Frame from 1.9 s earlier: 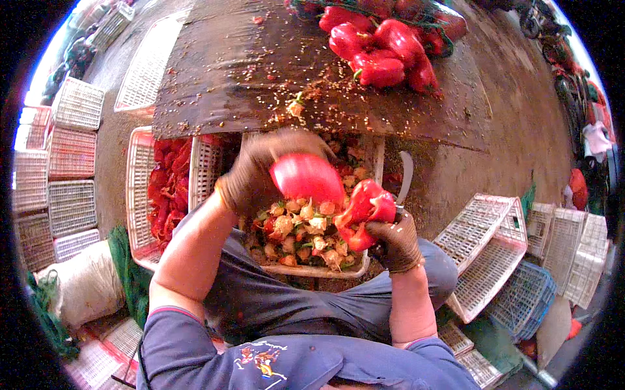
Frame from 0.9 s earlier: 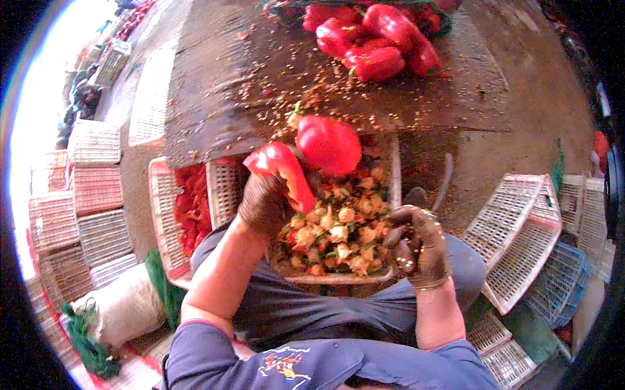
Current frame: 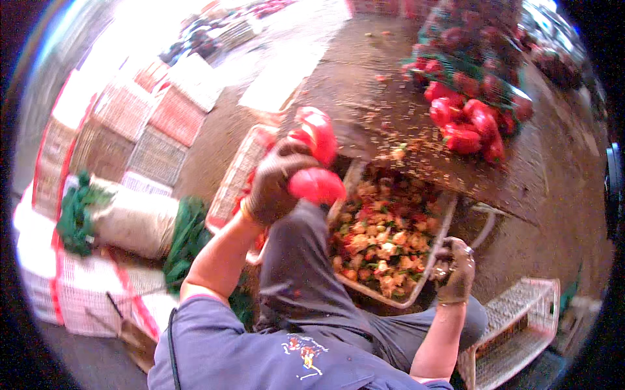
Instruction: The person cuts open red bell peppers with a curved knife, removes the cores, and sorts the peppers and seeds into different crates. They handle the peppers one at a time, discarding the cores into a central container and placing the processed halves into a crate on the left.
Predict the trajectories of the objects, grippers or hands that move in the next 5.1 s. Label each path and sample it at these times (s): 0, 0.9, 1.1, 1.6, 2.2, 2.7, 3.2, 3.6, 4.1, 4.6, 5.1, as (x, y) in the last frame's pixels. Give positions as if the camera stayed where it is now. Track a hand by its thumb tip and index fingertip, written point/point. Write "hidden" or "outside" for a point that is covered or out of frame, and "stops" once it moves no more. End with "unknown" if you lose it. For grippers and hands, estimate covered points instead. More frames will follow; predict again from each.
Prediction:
curved knife: (485, 229) (449, 233) (451, 235) (448, 231) (414, 218) (439, 211) (451, 214) (460, 219) (484, 224) (486, 219) (470, 219)
red bell pepper: (462, 139) (468, 140) (470, 158) (441, 183) (436, 179) (411, 166) (431, 216) (426, 225) (432, 220) (444, 231) (435, 230)
left hand: (317, 181)/(319, 164) (466, 152)/(465, 127) (459, 174)/(471, 143) (441, 194)/(435, 151) (439, 203)/(416, 149) (403, 149)/(409, 148) (429, 230)/(427, 202) (423, 217)/(424, 211) (420, 187)/(425, 195) (395, 164)/(405, 150) (327, 194)/(329, 161)
right hand: (459, 241)/(450, 240) (426, 242)/(423, 242) (431, 242)/(428, 241) (425, 244)/(426, 241) (409, 218)/(414, 216) (413, 222)/(419, 218) (418, 238)/(435, 218) (423, 243)/(427, 225) (444, 239)/(441, 224) (446, 243)/(445, 217) (442, 236)/(440, 217)

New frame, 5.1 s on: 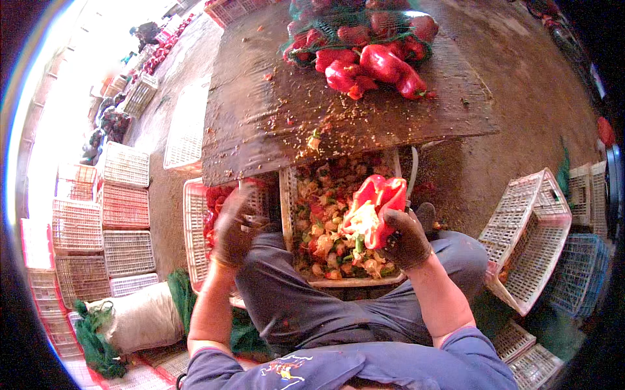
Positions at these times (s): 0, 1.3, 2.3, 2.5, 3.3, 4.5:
curved knife: (413, 175) (417, 169) (406, 174) (422, 176) (386, 188) (339, 204)
red bell pepper: (376, 210) (382, 195) (289, 175) (206, 211) hidden hidden
red bell pepper: (343, 76) (343, 76) (343, 76) (343, 76) (346, 82) (315, 152)
left hand: (265, 220)/(250, 190) (366, 226)/(369, 212) (298, 208)/(280, 186) (213, 222)/(197, 209) (337, 85)/(351, 71) (315, 148)/(282, 131)
right hand: (388, 211)/(382, 187) (390, 198)/(376, 187) (395, 193)/(379, 183) (402, 191)/(382, 190) (368, 214)/(365, 213) (344, 218)/(346, 212)

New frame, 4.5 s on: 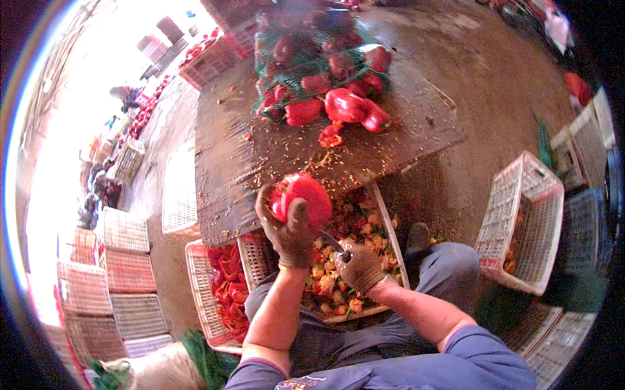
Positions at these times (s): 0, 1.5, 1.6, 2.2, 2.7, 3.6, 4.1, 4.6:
curved knife: (333, 244) (380, 216) (377, 218) (355, 235) (364, 236) (401, 208) (385, 199) hidden
red bell pepper: (301, 202) (359, 231) (358, 231) (348, 233) (348, 238) (365, 240) (363, 246) (343, 242)
left hand: (299, 199)/(269, 188) (339, 222)/(336, 221) (342, 225)/(339, 223) (360, 233)/(345, 219) (356, 240)/(359, 238) (352, 245)/(358, 232) (299, 211)/(292, 200) (336, 259)/(327, 244)
right hand: (340, 255)/(341, 249) (359, 248)/(364, 226) (359, 248)/(364, 226) (348, 253)/(353, 234) (349, 260)/(358, 233) (375, 256)/(374, 234) (370, 242)/(365, 225) (356, 248)/(358, 224)

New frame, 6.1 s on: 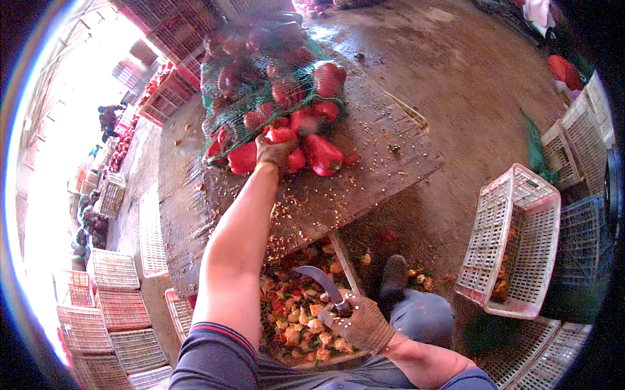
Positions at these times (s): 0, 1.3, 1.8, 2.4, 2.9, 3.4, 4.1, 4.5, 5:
curved knife: (329, 287) (313, 273) (295, 290) (307, 277) (306, 293) (314, 302) (333, 274) (304, 291) (325, 288)
large red bell pepper: (281, 137) (250, 305) (306, 340) (295, 312) (285, 311) (300, 315) (308, 300) (286, 291) (292, 307)
left hand: (301, 138)/(274, 131) (244, 306)/(265, 274) (294, 288)/(309, 286) (281, 274)/(296, 278) (294, 320)/(288, 284) (304, 329)/(303, 307) (277, 300)/(272, 294) (291, 294)/(303, 292) (274, 344)/(303, 316)
right hand: (322, 318)/(328, 306) (294, 305)/(296, 290) (290, 320)/(296, 293) (293, 316)/(302, 287) (295, 327)/(304, 287) (304, 333)/(313, 299) (319, 314)/(325, 296) (299, 311)/(309, 289) (312, 317)/(317, 301)

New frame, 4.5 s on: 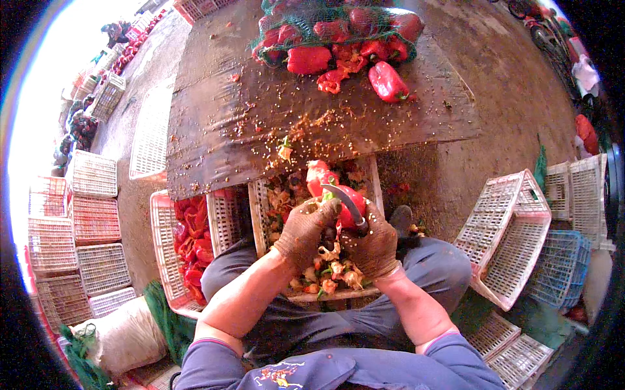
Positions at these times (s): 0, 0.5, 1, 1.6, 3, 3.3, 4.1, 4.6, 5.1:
curved knife: (350, 204) (367, 207) (390, 191) (389, 190) (384, 194) (408, 196) hidden hidden (407, 200)
large red bell pepper: (337, 198) (337, 218) (354, 208) (347, 202) (348, 205) (362, 210) (382, 216) (204, 209) hidden
left hand: (341, 202)/(345, 206) (320, 258)/(343, 232) (332, 225)/(344, 218) (354, 233)/(347, 223) (315, 189)/(319, 195) (299, 194)/(309, 176) (320, 198)/(318, 192) (193, 212)/(194, 204) (186, 254)/(177, 243)
right hand: (337, 227)/(356, 203) (347, 237)/(354, 220) (364, 228)/(370, 214) (360, 227)/(367, 218) (354, 227)/(359, 219) (372, 233)/(376, 216) (390, 226)/(391, 212) (370, 233)/(368, 217) (373, 233)/(372, 219)

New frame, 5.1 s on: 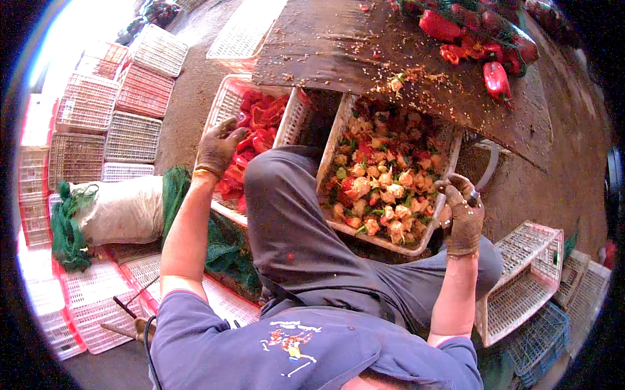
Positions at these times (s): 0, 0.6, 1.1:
curved knife: (486, 173) (475, 176) (467, 175)
left hand: (242, 136)/(237, 124) (348, 192)/(340, 184) (333, 174)/(339, 171)
right hand: (448, 186)/(448, 177) (442, 193)/(445, 183) (444, 200)/(446, 191)

